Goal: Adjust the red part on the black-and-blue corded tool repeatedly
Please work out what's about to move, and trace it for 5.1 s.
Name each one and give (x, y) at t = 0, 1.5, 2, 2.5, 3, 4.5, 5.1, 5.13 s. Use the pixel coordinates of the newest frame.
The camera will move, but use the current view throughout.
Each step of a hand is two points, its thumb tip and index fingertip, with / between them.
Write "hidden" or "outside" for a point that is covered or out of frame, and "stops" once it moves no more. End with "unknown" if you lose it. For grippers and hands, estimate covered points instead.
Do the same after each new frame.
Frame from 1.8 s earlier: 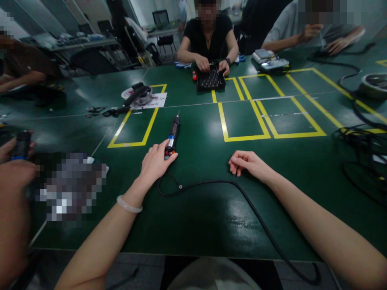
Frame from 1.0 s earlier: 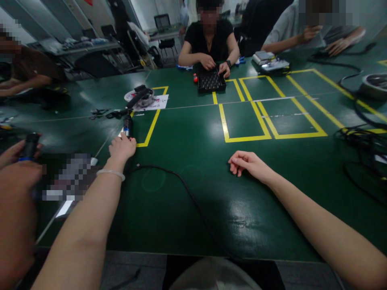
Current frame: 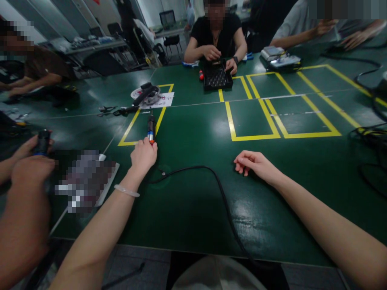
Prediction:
black-and-blue corded electric screwdriver: (151, 130) (224, 146) (224, 145) (224, 146) (224, 145) (155, 132) (134, 125) (134, 125)
left hand: (156, 144)/(149, 142) (229, 171)/(222, 152) (229, 172)/(221, 152) (230, 173)/(221, 152) (231, 170)/(221, 152) (161, 145)/(152, 136) (141, 138)/(130, 131) (142, 138)/(130, 131)
right hand: (236, 158)/(236, 164) (231, 163)/(233, 164) (231, 168)/(232, 168) (229, 170)/(231, 167) (229, 169)/(232, 168) (242, 155)/(240, 158) stops

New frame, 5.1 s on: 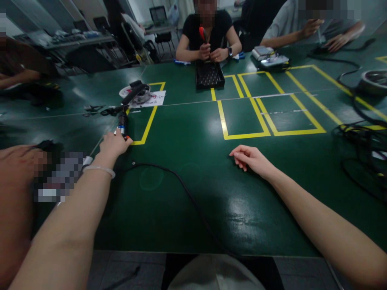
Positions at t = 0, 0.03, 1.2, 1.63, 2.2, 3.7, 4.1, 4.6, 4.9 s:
black-and-blue corded electric screwdriver: (122, 125) (122, 125) (173, 140) (207, 145) (209, 146) (209, 146) (209, 146) (208, 145) (194, 142)
left hand: (130, 138)/(118, 132) (131, 139)/(118, 132) (176, 157)/(170, 148) (211, 166)/(204, 150) (214, 175)/(206, 152) (214, 174)/(206, 152) (216, 170)/(207, 152) (211, 169)/(205, 150) (196, 164)/(190, 147)
right hand: (232, 154)/(231, 157) (232, 154)/(231, 156) (229, 154)/(229, 158) (218, 170)/(211, 162) (216, 163)/(219, 165) (213, 170)/(218, 168) (215, 168)/(217, 167) (228, 158)/(225, 158) (235, 151)/(232, 154)

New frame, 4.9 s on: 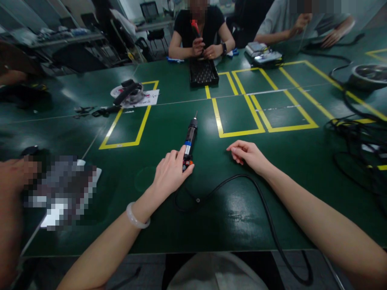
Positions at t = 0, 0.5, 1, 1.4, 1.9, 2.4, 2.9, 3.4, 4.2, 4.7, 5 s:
black-and-blue corded electric screwdriver: (189, 141) (135, 132) (114, 126) (114, 128) (133, 134) (189, 144) (206, 146) stops
left hand: (192, 164)/(185, 147) (141, 145)/(132, 138) (123, 139)/(112, 136) (121, 137)/(112, 136) (139, 145)/(134, 143) (198, 161)/(192, 149) (218, 174)/(208, 150) (218, 174)/(208, 151) (217, 175)/(208, 150) (218, 174)/(208, 151) (217, 171)/(208, 151)
right hand: (230, 149)/(228, 152) (229, 150)/(227, 153) (228, 150)/(227, 153) (228, 151)/(226, 154) (226, 150)/(225, 153) (218, 162)/(215, 162) (213, 164)/(220, 166) (215, 161)/(222, 164) (216, 168)/(218, 164) (214, 169)/(218, 167) (215, 169)/(218, 168)

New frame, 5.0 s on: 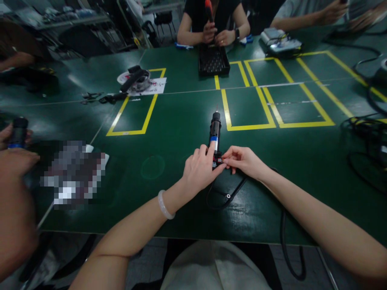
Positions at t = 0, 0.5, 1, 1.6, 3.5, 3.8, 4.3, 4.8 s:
black-and-blue corded electric screwdriver: (214, 138) (211, 136) (155, 121) (119, 122) (119, 122) (118, 115) (147, 127) (214, 134)
left hand: (223, 164)/(215, 143) (212, 161)/(208, 140) (160, 137)/(152, 125) (125, 116)/(112, 113) unknown
right hand: (222, 161)/(225, 160) (226, 159)/(221, 156) (233, 146)/(231, 147) (229, 149)/(227, 150) stops

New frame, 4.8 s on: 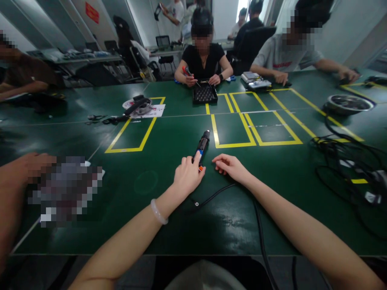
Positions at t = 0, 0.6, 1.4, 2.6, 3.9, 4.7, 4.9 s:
black-and-blue corded electric screwdriver: (201, 150) (210, 148) (207, 148) (204, 147) (128, 136) (135, 137) (152, 141)
left hand: (204, 168)/(199, 152) (211, 167)/(205, 149) (208, 174)/(203, 153) (209, 169)/(208, 153) (132, 150)/(127, 139) (141, 149)/(130, 143) (158, 156)/(148, 148)

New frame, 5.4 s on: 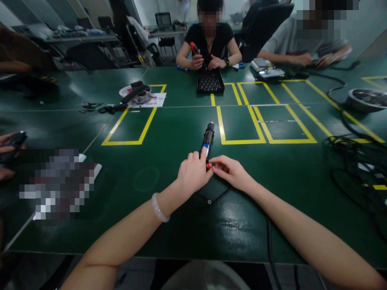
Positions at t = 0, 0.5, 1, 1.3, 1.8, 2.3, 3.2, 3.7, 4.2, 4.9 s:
black-and-blue corded electric screwdriver: (207, 143) (208, 145) (208, 145) (208, 145) (208, 145) (208, 145) (144, 135) (128, 128) (128, 129) (182, 145)
left hand: (212, 167)/(206, 148) (214, 174)/(209, 149) (213, 172)/(210, 151) (213, 172)/(210, 151) (214, 171)/(211, 150) (214, 169)/(214, 155) (148, 151)/(147, 140) (132, 141)/(126, 132) (134, 141)/(123, 133) (190, 163)/(182, 149)
right hand: (214, 169)/(208, 163) (213, 163)/(215, 166) (212, 168)/(213, 167) (212, 169)/(213, 167) (214, 168)/(213, 167) (217, 163)/(215, 160) (221, 161)/(218, 160) (220, 161)/(218, 162) (220, 161)/(217, 163) (214, 164)/(211, 165)

